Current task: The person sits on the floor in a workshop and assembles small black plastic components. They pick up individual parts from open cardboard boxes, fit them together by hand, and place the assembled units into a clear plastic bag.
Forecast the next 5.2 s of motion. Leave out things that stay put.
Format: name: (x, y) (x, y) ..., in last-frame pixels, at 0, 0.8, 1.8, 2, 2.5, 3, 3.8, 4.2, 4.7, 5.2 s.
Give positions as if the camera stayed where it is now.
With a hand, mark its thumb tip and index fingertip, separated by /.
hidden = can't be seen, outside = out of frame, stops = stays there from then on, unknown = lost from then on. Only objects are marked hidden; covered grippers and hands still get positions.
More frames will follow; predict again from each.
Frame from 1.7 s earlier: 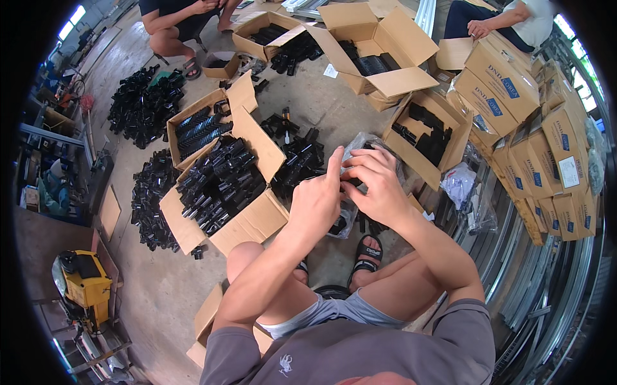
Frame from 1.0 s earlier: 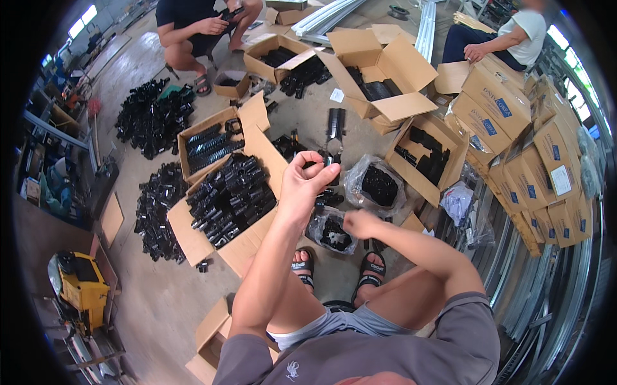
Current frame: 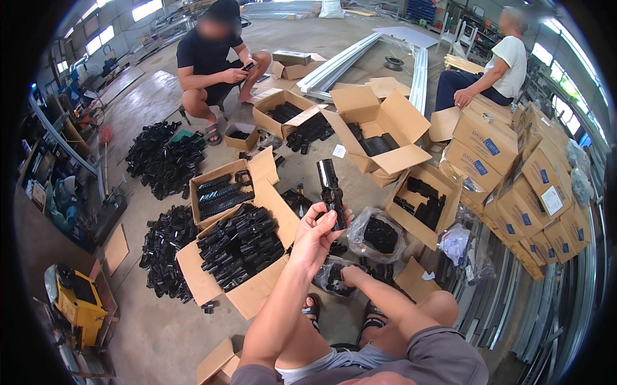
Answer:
black tubular joint assembly: (332, 193) (358, 212) (363, 215) (366, 218) (365, 215) (367, 219) (339, 209) hidden hidden hidden
left hand: (333, 212)/(333, 208) (364, 238)/(349, 225) (369, 245)/(353, 230) (369, 247)/(354, 232) (369, 246)/(353, 231) (371, 250)/(357, 233) (333, 229)/(324, 222) (303, 253)/(292, 242) (251, 240)/(244, 224) (206, 247)/(204, 235)
right hand: (348, 279)/(344, 279) (374, 233)/(376, 224) (377, 235)/(382, 234) (381, 236)/(384, 235) (375, 241)/(381, 235) (380, 235)/(383, 242) (403, 222)/(399, 241) (396, 223)/(394, 239) (396, 226)/(398, 242) (389, 228)/(390, 242)

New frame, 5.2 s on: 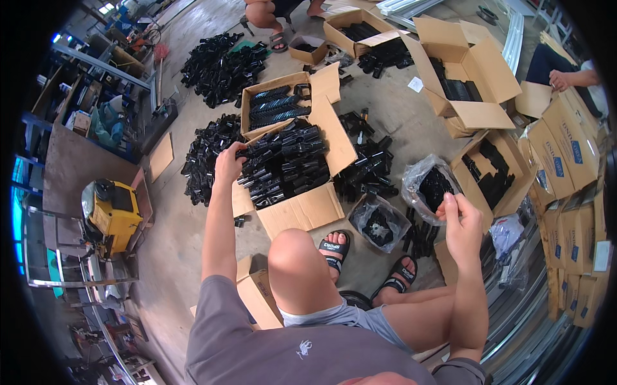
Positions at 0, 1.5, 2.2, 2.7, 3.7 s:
black clamp piece: (243, 153) (354, 158) hidden hidden (401, 156)
black tube connector: hidden (431, 238) (425, 241) (442, 224) (433, 166)
left hand: (245, 159)/(244, 147) (356, 176)/(360, 166) (416, 231)/(420, 224) (427, 222)/(422, 207) (421, 185)/(417, 162)
right hand: (449, 194)/(444, 210) (440, 208)/(441, 209) (410, 251)/(419, 246) (439, 233)/(437, 230) (448, 186)/(440, 171)

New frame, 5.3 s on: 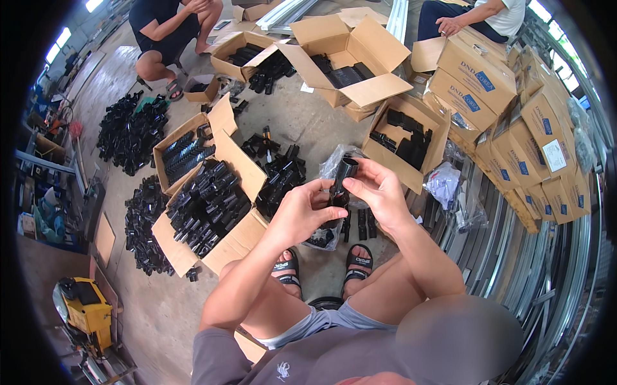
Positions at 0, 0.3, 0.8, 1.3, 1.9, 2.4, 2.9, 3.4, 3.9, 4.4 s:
black clamp piece: (336, 199) (336, 201) (306, 183) (307, 187) (317, 178) (319, 181) (321, 186) (323, 191) (326, 186) (305, 178)
black tube connector: (344, 176) (347, 174) (328, 168) (323, 180) (334, 171) (326, 181) (328, 180) (345, 173) (334, 149) (299, 137)
left hand: (343, 213)/(339, 193) (347, 213)/(341, 201) (311, 197)/(303, 176) (304, 199)/(298, 191) (308, 192)/(306, 169) (308, 197)/(309, 176) (309, 197)/(313, 169) (322, 209)/(328, 173) (330, 187)/(321, 147) (303, 175)/(292, 141)
right hand: (346, 181)/(346, 162) (351, 177)/(350, 159) (365, 174)/(362, 171) (365, 188)/(365, 190) (367, 155)/(366, 148) (337, 184)/(334, 179) (342, 178)/(342, 170) (351, 176)/(348, 155) (335, 197)/(336, 197) (317, 238)/(317, 236)

